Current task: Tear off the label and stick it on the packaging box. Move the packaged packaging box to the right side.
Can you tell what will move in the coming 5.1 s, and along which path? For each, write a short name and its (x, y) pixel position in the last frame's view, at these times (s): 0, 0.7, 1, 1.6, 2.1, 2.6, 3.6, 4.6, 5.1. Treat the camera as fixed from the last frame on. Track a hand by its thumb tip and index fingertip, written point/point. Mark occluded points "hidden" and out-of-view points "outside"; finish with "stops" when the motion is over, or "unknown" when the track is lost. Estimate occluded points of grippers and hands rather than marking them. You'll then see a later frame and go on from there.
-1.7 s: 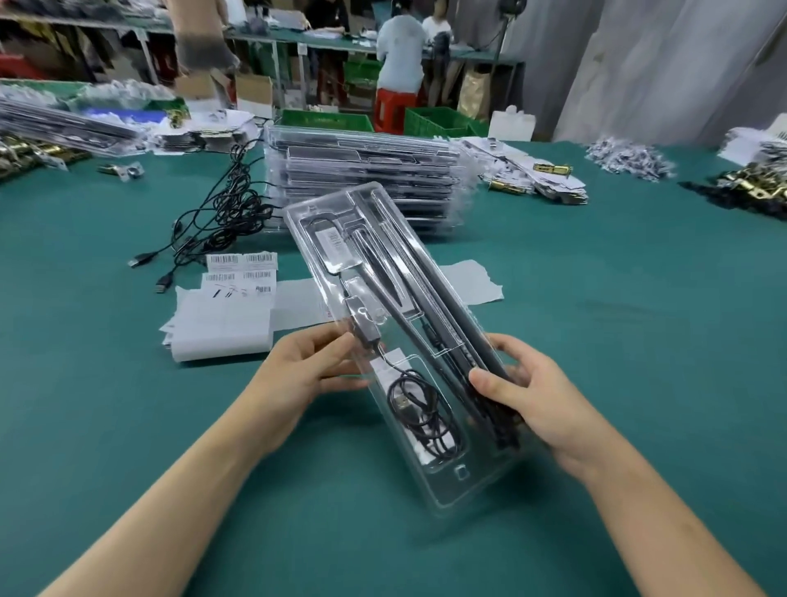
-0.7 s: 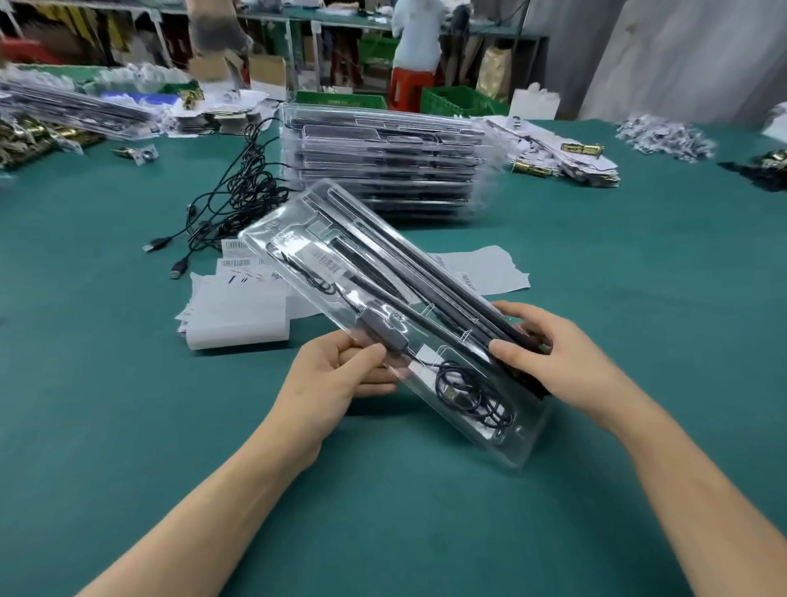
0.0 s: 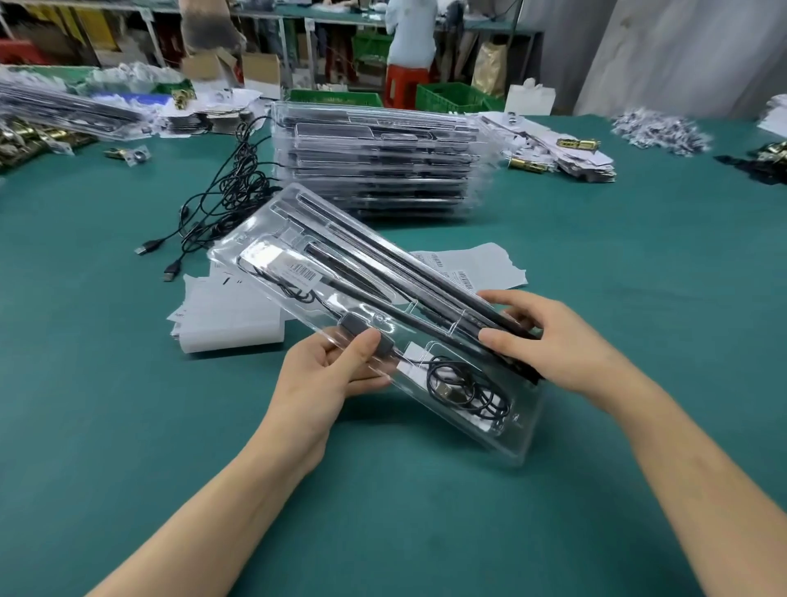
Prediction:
clear plastic package with black lamp parts: (379, 315) (396, 310) (423, 292) (475, 300) (613, 287) (627, 273) (641, 251) stops
clear plastic package with black lamp parts: (379, 116) (379, 116) (379, 116) (379, 116) (379, 116) (379, 116) (395, 113) (400, 125) (438, 129)
left hand: (371, 331)/(380, 342) (405, 345)/(395, 336) (455, 381)/(407, 312) (482, 362)/(451, 301) (433, 351)/(434, 327) (436, 358)/(440, 335) (370, 144)/(347, 114) (332, 138)/(367, 109) unknown
right hand: (476, 334)/(475, 297) (461, 434)/(481, 293) (450, 414)/(490, 295) (565, 342)/(537, 350) (659, 314)/(651, 323) (600, 321)/(635, 298) (439, 292)/(446, 293) (436, 288)/(439, 290) (436, 285)/(442, 291)

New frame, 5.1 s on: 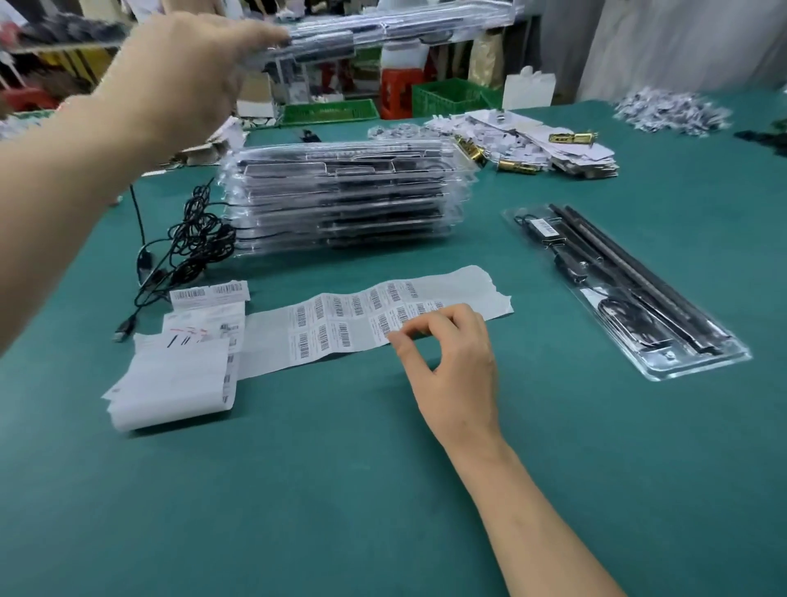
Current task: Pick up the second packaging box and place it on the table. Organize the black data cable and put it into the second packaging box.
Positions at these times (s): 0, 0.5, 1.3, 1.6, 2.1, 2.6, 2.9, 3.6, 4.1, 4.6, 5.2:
clear plastic package with black lamp parts: (365, 156) (408, 196) (476, 309) (403, 310) (513, 360) (507, 382) (477, 398) (431, 473) (435, 452) (437, 445) (445, 445)
black USB data cable: hidden (41, 287) (197, 334) (166, 367) (310, 428) (295, 470) (268, 428) (263, 453) (266, 455) (270, 464) (271, 474)
right hand: (396, 333)/(404, 338) (435, 346)/(409, 253) (541, 375)/(513, 318) (555, 371)/(503, 314) (559, 395)/(543, 378) (547, 393)/(530, 385) (518, 406)/(511, 388) (492, 475)/(511, 472) (332, 497)/(344, 407) (341, 489)/(352, 405) (335, 491)/(349, 412)

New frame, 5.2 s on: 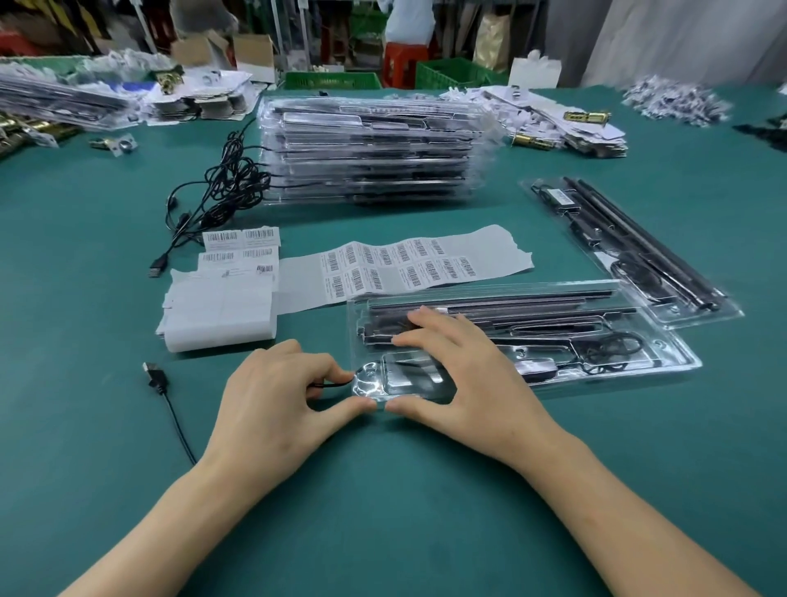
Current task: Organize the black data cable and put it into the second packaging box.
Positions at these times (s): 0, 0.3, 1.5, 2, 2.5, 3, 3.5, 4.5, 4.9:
black USB data cable: (330, 385) (324, 379) (321, 385) (308, 445) (330, 454) (308, 454) (298, 479) (325, 467) (280, 445)
left hand: (380, 401)/(349, 391) (364, 406)/(357, 378) (360, 387)/(362, 379) (363, 394)/(361, 374) (376, 380)/(350, 382) (354, 382)/(345, 378) (357, 429)/(353, 424) (328, 475)/(364, 413) (342, 409)/(341, 397)
right hand: (387, 403)/(394, 340) (388, 399)/(396, 371) (372, 403)/(388, 398) (381, 384)/(386, 390) (388, 362)/(400, 381) (382, 405)/(394, 369) (390, 384)/(406, 382) (412, 419)/(412, 411) (458, 428)/(449, 400)

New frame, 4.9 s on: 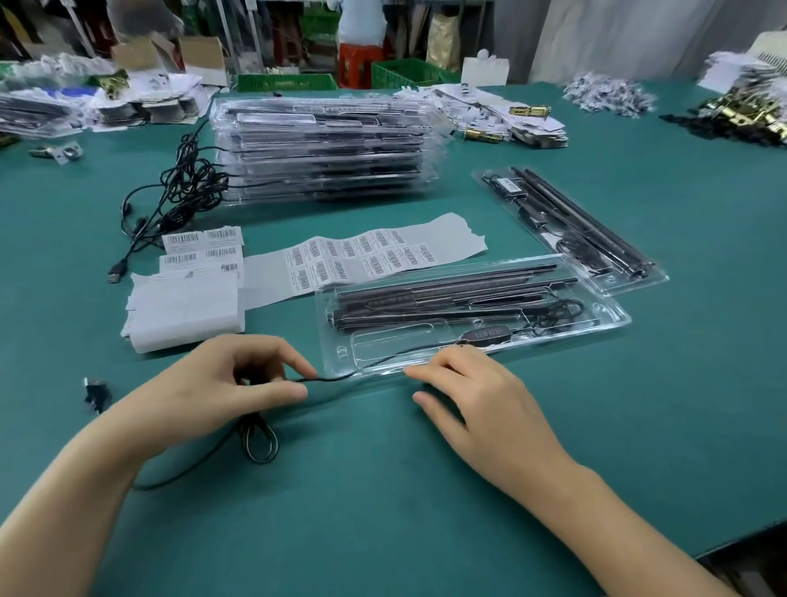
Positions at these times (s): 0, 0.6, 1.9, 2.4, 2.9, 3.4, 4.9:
black USB data cable: (256, 425) (269, 447) (410, 398) (401, 407) (399, 402) (388, 383) (387, 373)
left hand: (313, 386)/(312, 377) (310, 407)/(324, 383) (390, 386)/(377, 385) (380, 397)/(373, 389) (384, 398)/(383, 378) (376, 382)/(371, 374) (329, 383)/(326, 383)
right hand: (423, 397)/(414, 372) (412, 406)/(409, 356) (429, 490)/(453, 479) (444, 374)/(422, 348) (428, 382)/(407, 361) (441, 378)/(435, 376) (396, 385)/(402, 385)

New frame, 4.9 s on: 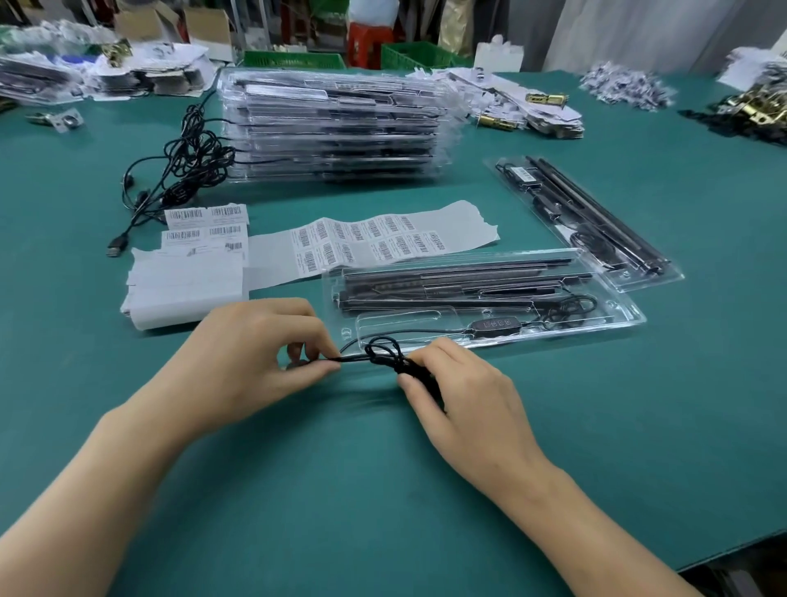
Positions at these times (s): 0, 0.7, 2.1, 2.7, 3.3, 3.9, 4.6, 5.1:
black USB data cable: (396, 361) (406, 354) (394, 369) (439, 374) (444, 353) (430, 353) (415, 347) (412, 355)
left hand: (336, 368)/(333, 369) (392, 379)/(388, 382) (387, 382)/(400, 374) (348, 354)/(350, 350) (392, 352)/(395, 333) (354, 347)/(370, 348) (352, 333)/(366, 334) (383, 356)/(381, 345)
right hand: (405, 373)/(410, 374) (407, 366)/(412, 365) (400, 388)/(402, 363) (448, 388)/(446, 373) (459, 367)/(460, 355) (455, 360)/(455, 346) (437, 348)/(438, 332) (433, 351)/(450, 351)

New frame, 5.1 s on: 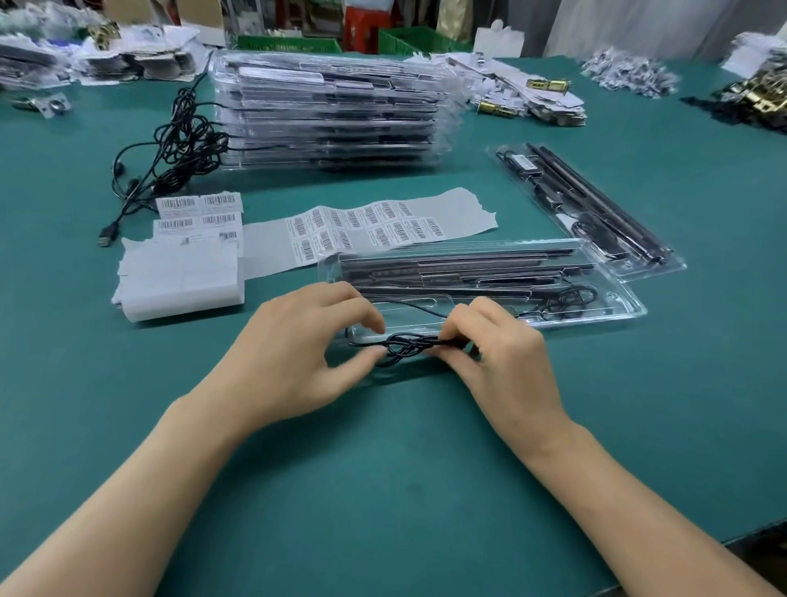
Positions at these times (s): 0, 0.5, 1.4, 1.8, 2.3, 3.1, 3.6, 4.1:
black USB data cable: (412, 346) (428, 344) (428, 344) (424, 340) (428, 339) (424, 339) (421, 345) (419, 354)
left hand: (382, 347)/(381, 336) (414, 344)/(419, 336) (412, 355)/(427, 328) (416, 347)/(428, 320) (416, 350)/(429, 323) (415, 343)/(423, 337) (394, 361)/(413, 342) (401, 372)/(417, 350)
right hand: (433, 342)/(451, 342) (433, 371)/(447, 335) (450, 335)/(446, 335) (443, 361)/(424, 353) (426, 341)/(411, 335) (413, 322)/(402, 363) (423, 336)/(402, 356) (425, 330)/(413, 348)

